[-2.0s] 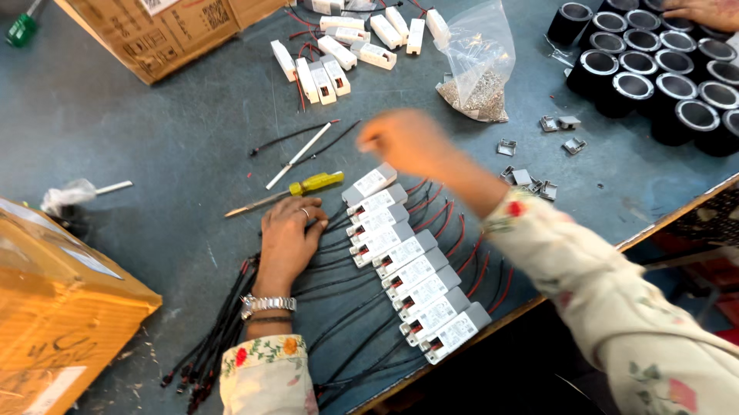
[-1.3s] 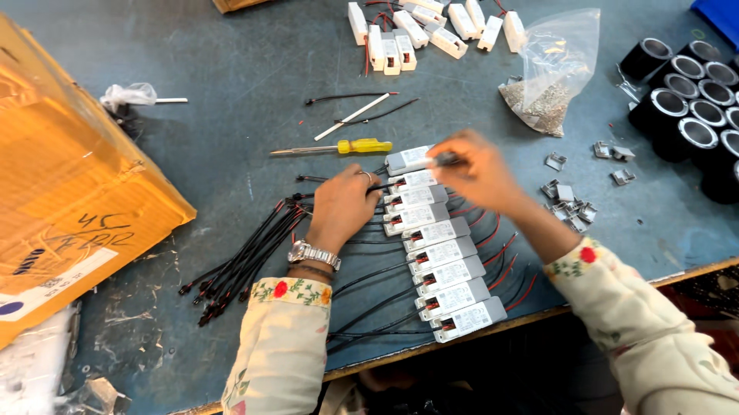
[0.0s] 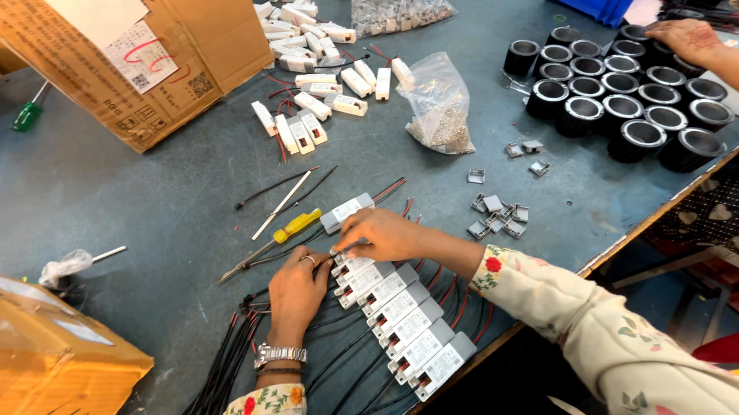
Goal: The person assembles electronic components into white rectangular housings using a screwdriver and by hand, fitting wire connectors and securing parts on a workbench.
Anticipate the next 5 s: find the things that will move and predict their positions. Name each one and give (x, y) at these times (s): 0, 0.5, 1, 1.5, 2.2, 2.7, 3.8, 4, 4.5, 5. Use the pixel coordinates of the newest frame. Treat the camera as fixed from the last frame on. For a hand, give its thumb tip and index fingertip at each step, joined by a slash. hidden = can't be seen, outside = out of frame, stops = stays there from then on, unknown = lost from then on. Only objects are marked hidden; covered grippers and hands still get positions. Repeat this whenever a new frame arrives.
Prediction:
yellow-handled screwdriver: (281, 236) (281, 236) (281, 236) (281, 236) (281, 236) (281, 236) (277, 212) (337, 169) (339, 202) (333, 213)
white LED driver with wires: (346, 250) (346, 250) (346, 250) (346, 250) (351, 248) (355, 249) (360, 246) (368, 242) (359, 247) (358, 251)
small grey plastic end cap: (356, 243) (355, 240) (353, 241) (350, 248) (344, 252) (345, 253) (349, 252) stops
left hand: (328, 262)/(328, 258) (333, 261)/(332, 257) (332, 261)/(334, 256) (336, 260)/(337, 255) (337, 260)/(335, 261) (345, 258)/(340, 268) (339, 266)/(332, 266) stops
right hand: (351, 261)/(335, 251) (345, 259)/(336, 245) (353, 256)/(340, 241) (355, 259)/(346, 253) (352, 260)/(341, 246) (356, 268)/(349, 253) (283, 219)/(272, 211) (329, 159)/(321, 160) (329, 188)/(341, 210) (329, 195)/(347, 222)

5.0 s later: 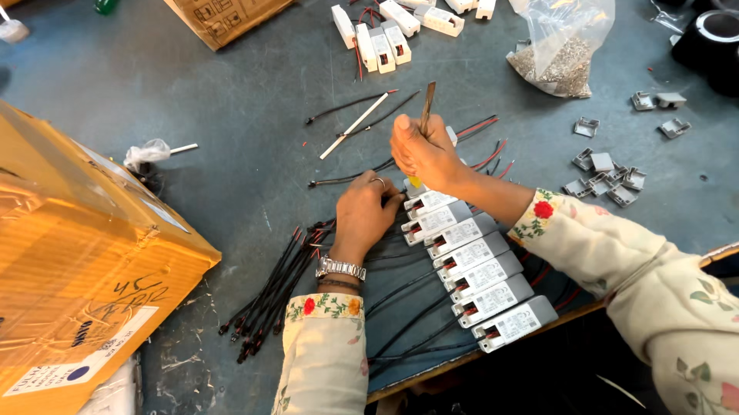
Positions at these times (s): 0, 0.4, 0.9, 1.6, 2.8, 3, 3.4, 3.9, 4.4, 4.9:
yellow-handled screwdriver: (423, 136) (413, 149) (418, 135) (464, 118) (450, 83) (507, 103) (510, 131) stops
white LED driver with wires: (420, 189) (429, 181) (419, 187) (428, 183) (411, 152) stops
small grey plastic end cap: (412, 190) (413, 189) (413, 188) (411, 188) (388, 157) stops
left hand: (399, 197)/(392, 197) (400, 196)/(392, 196) (399, 198)/(395, 197) (399, 199)/(391, 199) (372, 177)/(371, 169) (389, 214)/(381, 205) (392, 214)/(388, 207) (400, 213)/(390, 213) (402, 209)/(385, 212) (393, 213)/(389, 209)
right hand: (407, 121)/(418, 155) (394, 135)/(407, 166) (398, 117)/(410, 151) (444, 103)/(442, 145) (451, 88)/(441, 86) (507, 115)/(493, 94) (570, 98)/(576, 90) (475, 160)/(465, 147) (423, 213)/(399, 197) (419, 213)/(404, 203)

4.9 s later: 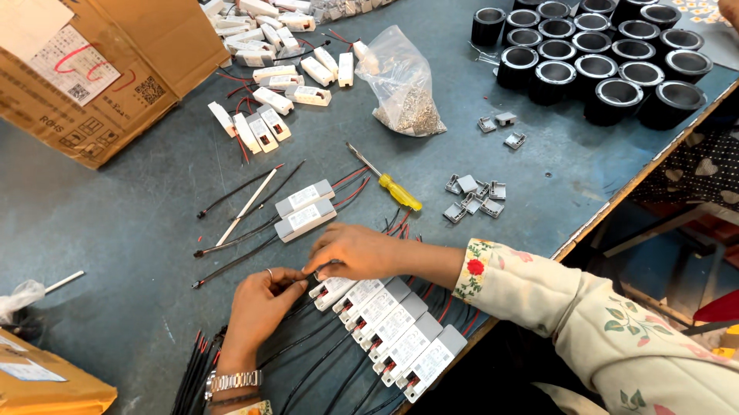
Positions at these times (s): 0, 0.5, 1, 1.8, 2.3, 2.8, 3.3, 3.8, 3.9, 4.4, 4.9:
white LED driver with wires: (333, 267) (333, 267) (333, 267) (333, 267) (331, 263) (345, 268) (348, 266) (351, 263) (349, 261) (357, 266) (357, 260)
left hand: (303, 285)/(301, 281) (309, 283)/(307, 278) (310, 285)/(307, 279) (309, 284)/(308, 276) (315, 276)/(308, 265) (320, 276)/(310, 287) (310, 289)/(298, 296) (326, 273)/(311, 291) (327, 277)/(315, 293) (333, 279)/(320, 293) (335, 275)/(322, 291)
right hand: (324, 280)/(308, 273) (331, 273)/(306, 248) (331, 278)/(313, 262) (323, 276)/(310, 265) (324, 277)/(316, 265) (335, 281)/(322, 272) (329, 286)/(317, 273) (340, 280)/(325, 267) (344, 279)/(329, 265) (343, 289)/(342, 280) (334, 279)/(336, 275)

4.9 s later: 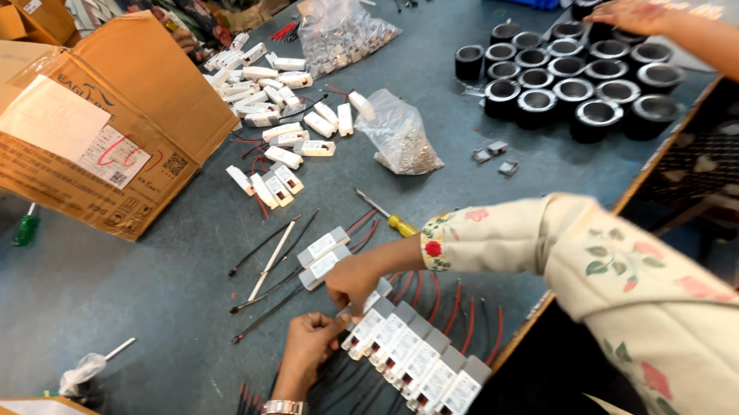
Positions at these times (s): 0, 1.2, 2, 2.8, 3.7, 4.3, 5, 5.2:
yellow-handled screwdriver: (393, 220) (393, 220) hidden (373, 207) (331, 239) (315, 309) (319, 291) (329, 260)
white LED driver with wires: (366, 300) (345, 318) (351, 293) (351, 294) (362, 288) (359, 299) (356, 296) (357, 293)
left hand: (347, 318)/(337, 334) (341, 328)/(333, 339) (340, 330)/(338, 323) (333, 326)/(330, 322) (338, 321)/(337, 314) stops
right hand: (347, 321)/(348, 315) (321, 312)/(322, 294) (306, 217)/(304, 213) (371, 177)/(367, 185) (341, 228)/(344, 250) (323, 288)/(335, 298) (331, 276)/(340, 285) (345, 246)/(349, 260)

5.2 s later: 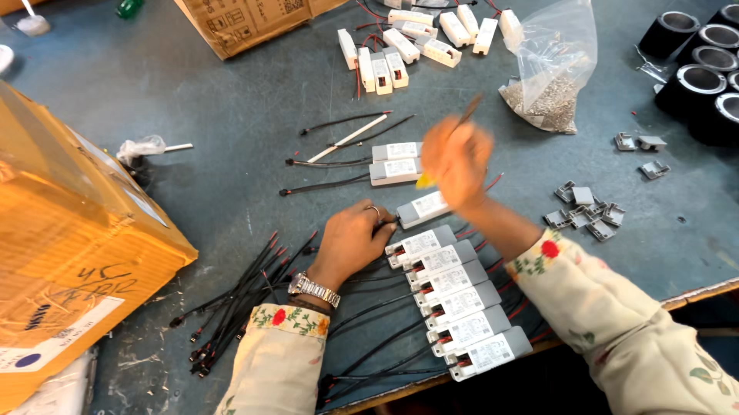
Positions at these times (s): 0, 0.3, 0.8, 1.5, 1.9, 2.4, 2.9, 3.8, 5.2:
yellow-handled screwdriver: (450, 141) (508, 126) (497, 125) (468, 118) (460, 128) (474, 132) (486, 122) (482, 124) (511, 136)
white LED driver with wires: (425, 207) (428, 198) (403, 169) (407, 162) stops
white LED driver with wires: (488, 354) (488, 354) (488, 354) (488, 354) (488, 354) (519, 358) (542, 360) (473, 302) (452, 274)
left hand: (395, 227)/(391, 217) (407, 219)/(393, 186) (381, 160)/(365, 135) (397, 237)/(392, 216) (419, 223)/(412, 208) outside (544, 389)/(538, 364) (464, 325)/(450, 289) (411, 283)/(399, 287)
right hand: (465, 139)/(449, 163) (495, 119)/(489, 121) (482, 117)/(481, 127) (457, 121)/(459, 126) (451, 130)/(453, 127) (463, 132)/(472, 130) (480, 129)/(478, 107) (480, 134)/(474, 114) (494, 202)/(484, 182)

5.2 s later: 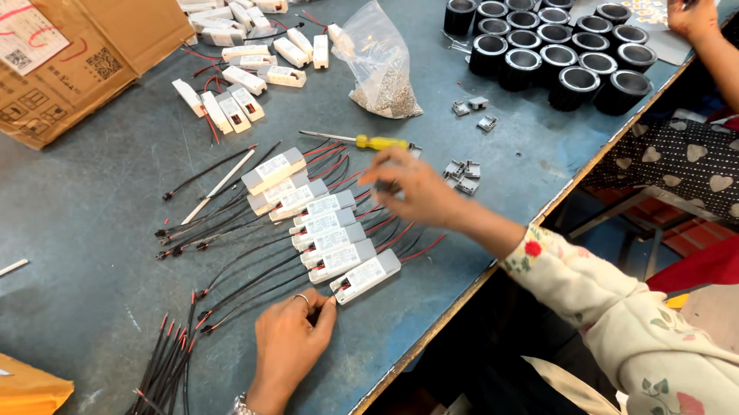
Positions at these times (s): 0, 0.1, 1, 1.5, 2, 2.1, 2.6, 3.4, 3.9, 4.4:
white LED driver with wires: (365, 277) (368, 275) (373, 297) (374, 294) (378, 289) (378, 289) (384, 280) (452, 276) stops
small grey plastic end cap: (386, 186) (373, 217) (370, 276) (376, 276) (446, 188) (460, 170) (529, 83) (451, 162) (688, 130) (532, 174)
left hand: (333, 303)/(324, 312) (338, 303)/(329, 312) (350, 313)/(337, 315) (348, 312)/(337, 313) (346, 313)/(337, 313) (347, 314)/(337, 314) (343, 309)/(334, 308) (362, 338)/(358, 319) (392, 342)/(383, 332) (401, 326)/(389, 317)
right hand: (377, 198)/(361, 183) (371, 229)/(354, 216) (380, 288)/(365, 286) (387, 283)/(369, 281) (384, 272)/(364, 260) (382, 272)/(366, 259) (548, 93)/(545, 79) (446, 175)/(444, 155) (701, 150)/(670, 104) (541, 178)/(520, 154)

